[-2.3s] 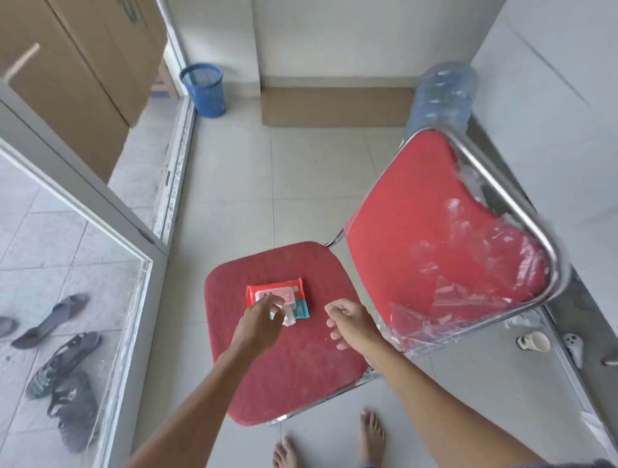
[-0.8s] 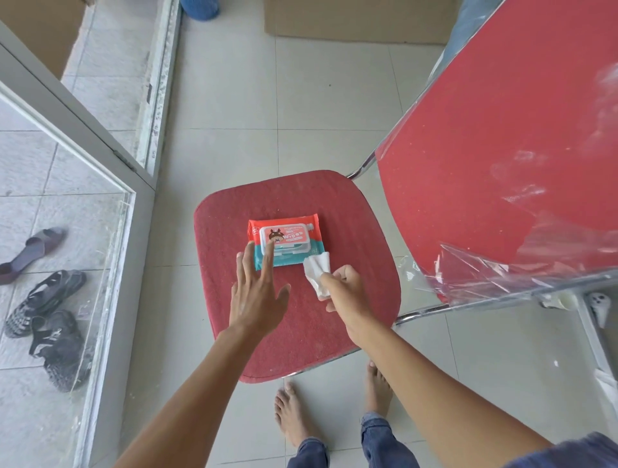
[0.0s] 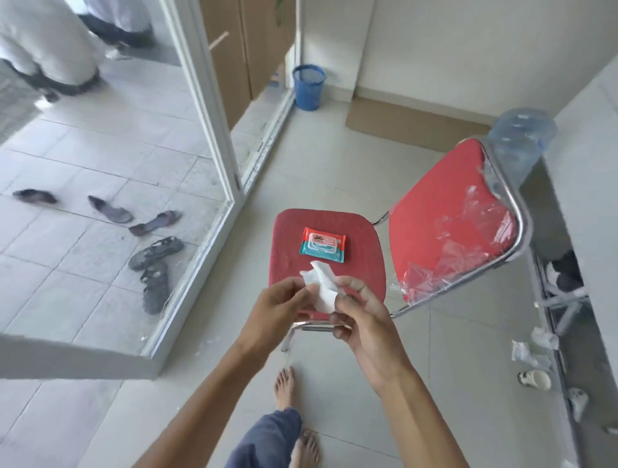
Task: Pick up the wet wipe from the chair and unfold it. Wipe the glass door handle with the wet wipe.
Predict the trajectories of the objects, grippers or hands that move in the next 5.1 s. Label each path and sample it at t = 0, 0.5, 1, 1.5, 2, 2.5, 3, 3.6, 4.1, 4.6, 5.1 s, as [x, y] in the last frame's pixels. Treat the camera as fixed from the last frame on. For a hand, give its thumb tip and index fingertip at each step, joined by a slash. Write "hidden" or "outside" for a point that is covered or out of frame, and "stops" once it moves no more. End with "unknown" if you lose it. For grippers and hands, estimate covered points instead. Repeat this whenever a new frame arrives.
white wet wipe: [323, 286] [176, 341] outside outside outside outside outside outside outside outside outside
left hand: [314, 287]/[319, 298] [175, 333]/[191, 350] outside outside outside outside outside outside outside outside outside
right hand: [330, 298]/[330, 283] [145, 358]/[176, 343] [22, 387]/outside outside outside outside outside outside outside outside outside

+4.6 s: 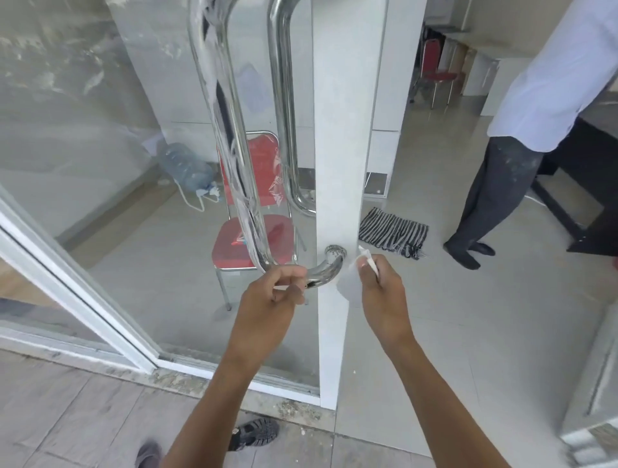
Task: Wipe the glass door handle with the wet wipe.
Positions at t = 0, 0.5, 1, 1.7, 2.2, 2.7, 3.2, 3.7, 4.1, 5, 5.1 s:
white wet wipe: [357, 274] [345, 258] [328, 257] [325, 266] [323, 268] [335, 271] [334, 277] [324, 274] [336, 283] [323, 260] [321, 261]
left hand: [300, 283]/[311, 275] [296, 274]/[304, 262] [293, 273]/[300, 261] [298, 275]/[304, 265] [296, 286]/[304, 272] [294, 289]/[303, 278] [289, 291]/[299, 280] [267, 293]/[276, 285] [264, 299]/[272, 292] [275, 306]/[281, 299] [273, 309]/[280, 302]
right hand: [362, 257]/[359, 276] [341, 256]/[335, 249] [345, 271]/[331, 259] [330, 276]/[322, 267] [329, 280]/[320, 274] [339, 268]/[336, 267] [338, 269]/[325, 268] [346, 260]/[319, 259] [347, 276]/[332, 274] [346, 267]/[330, 251] [343, 269]/[329, 254]

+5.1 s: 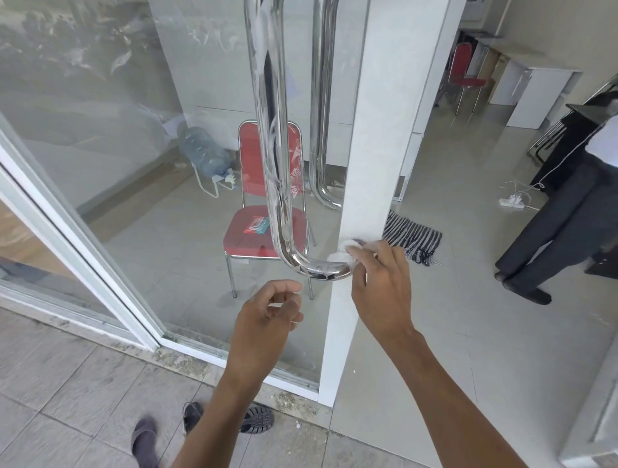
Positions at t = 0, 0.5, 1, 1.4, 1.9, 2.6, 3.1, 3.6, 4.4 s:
white wet wipe: [344, 254] [324, 264] [321, 259] [314, 261] [299, 254] [311, 264] [326, 273] [314, 270] [313, 281]
left hand: [293, 297]/[300, 290] [291, 296]/[300, 288] [279, 291]/[287, 284] [280, 290]/[287, 283] [273, 290]/[280, 283] [263, 286]/[270, 280] [281, 288]/[288, 281] [275, 299]/[282, 291] [278, 297]/[286, 289]
right hand: [366, 264]/[352, 248] [330, 274]/[327, 267] [335, 265]/[331, 262] [322, 276]/[324, 269] [304, 263]/[310, 263] [320, 263]/[317, 259] [318, 283]/[317, 288] [320, 283]/[312, 270] [314, 292]/[310, 288]

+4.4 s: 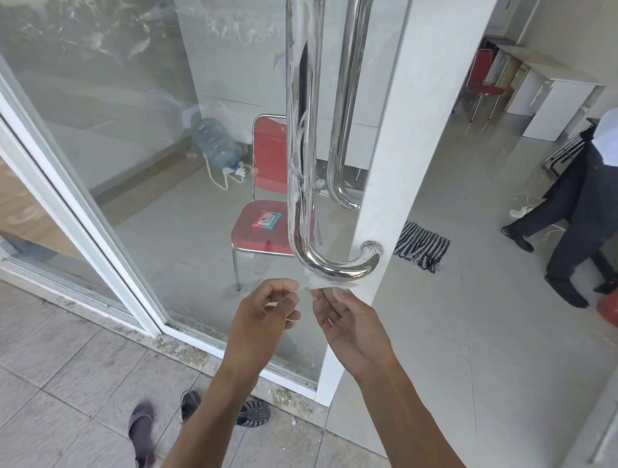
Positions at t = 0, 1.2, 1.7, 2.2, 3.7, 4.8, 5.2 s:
white wet wipe: [326, 280] [320, 252] [322, 248] [312, 245] [285, 241] [296, 229] [294, 217]
left hand: [290, 294]/[299, 286] [284, 287]/[292, 282] [287, 284]/[294, 278] [271, 262]/[268, 250] [284, 249]/[301, 243] [299, 229]/[306, 234] [301, 215]/[304, 228]
right hand: [326, 291]/[322, 287] [324, 256]/[322, 243] [324, 265]/[322, 262] [324, 242]/[323, 255] [331, 233]/[311, 215] [331, 227]/[312, 216] [332, 225]/[313, 215]

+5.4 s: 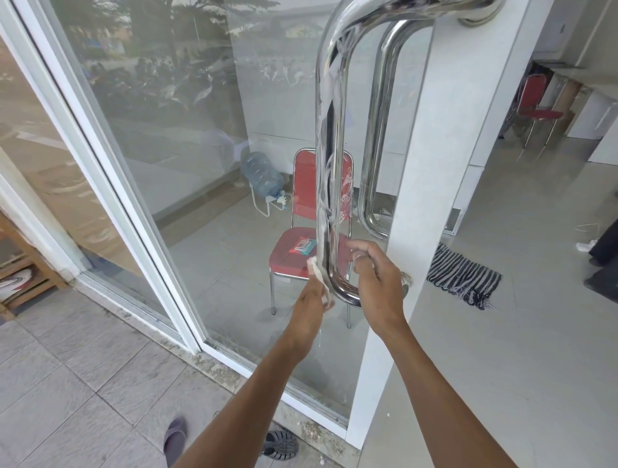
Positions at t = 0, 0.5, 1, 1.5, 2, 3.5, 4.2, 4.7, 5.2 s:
white wet wipe: [319, 277] [321, 278] [322, 260] [316, 260] [314, 249] [335, 240] [325, 235] [331, 233] [323, 257]
left hand: [316, 272]/[332, 265] [315, 265]/[337, 260] [340, 260]/[332, 256] [331, 255]/[340, 252] [296, 222]/[339, 233] [310, 231]/[351, 233] [311, 236]/[344, 239] [315, 236]/[343, 238] [289, 250]/[320, 248]
right hand: [360, 256]/[342, 244] [363, 255]/[346, 245] [363, 255]/[346, 246] [363, 255]/[346, 248] [348, 254]/[329, 233] [326, 245]/[330, 228] [331, 241]/[327, 257] [324, 235]/[329, 229] [325, 249]/[327, 245]

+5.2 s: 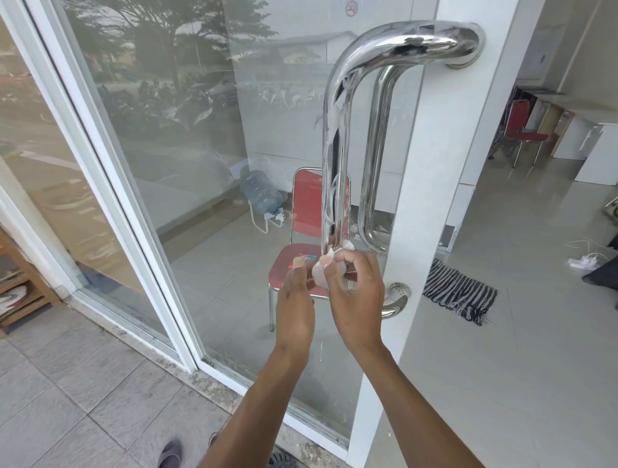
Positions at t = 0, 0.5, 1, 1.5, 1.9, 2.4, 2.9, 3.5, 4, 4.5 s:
white wet wipe: [328, 267] [324, 257] [334, 259] [337, 252] [336, 263] [340, 252] [344, 256] [340, 259] [338, 245] [337, 231]
left hand: [296, 261]/[325, 260] [312, 264]/[330, 253] [320, 235]/[343, 247] [311, 211]/[328, 224] [308, 218]/[333, 239] [317, 214]/[341, 233] [331, 228]/[341, 241] [321, 217]/[330, 210] [318, 204]/[337, 230] [315, 204]/[355, 198]
right hand: [330, 260]/[332, 257] [347, 256]/[323, 255] [359, 247]/[342, 260] [367, 252]/[352, 255] [366, 250]/[353, 254] [366, 253]/[351, 256] [363, 255]/[348, 254] [348, 252]/[340, 252] [339, 236]/[328, 235] [354, 230]/[344, 231]

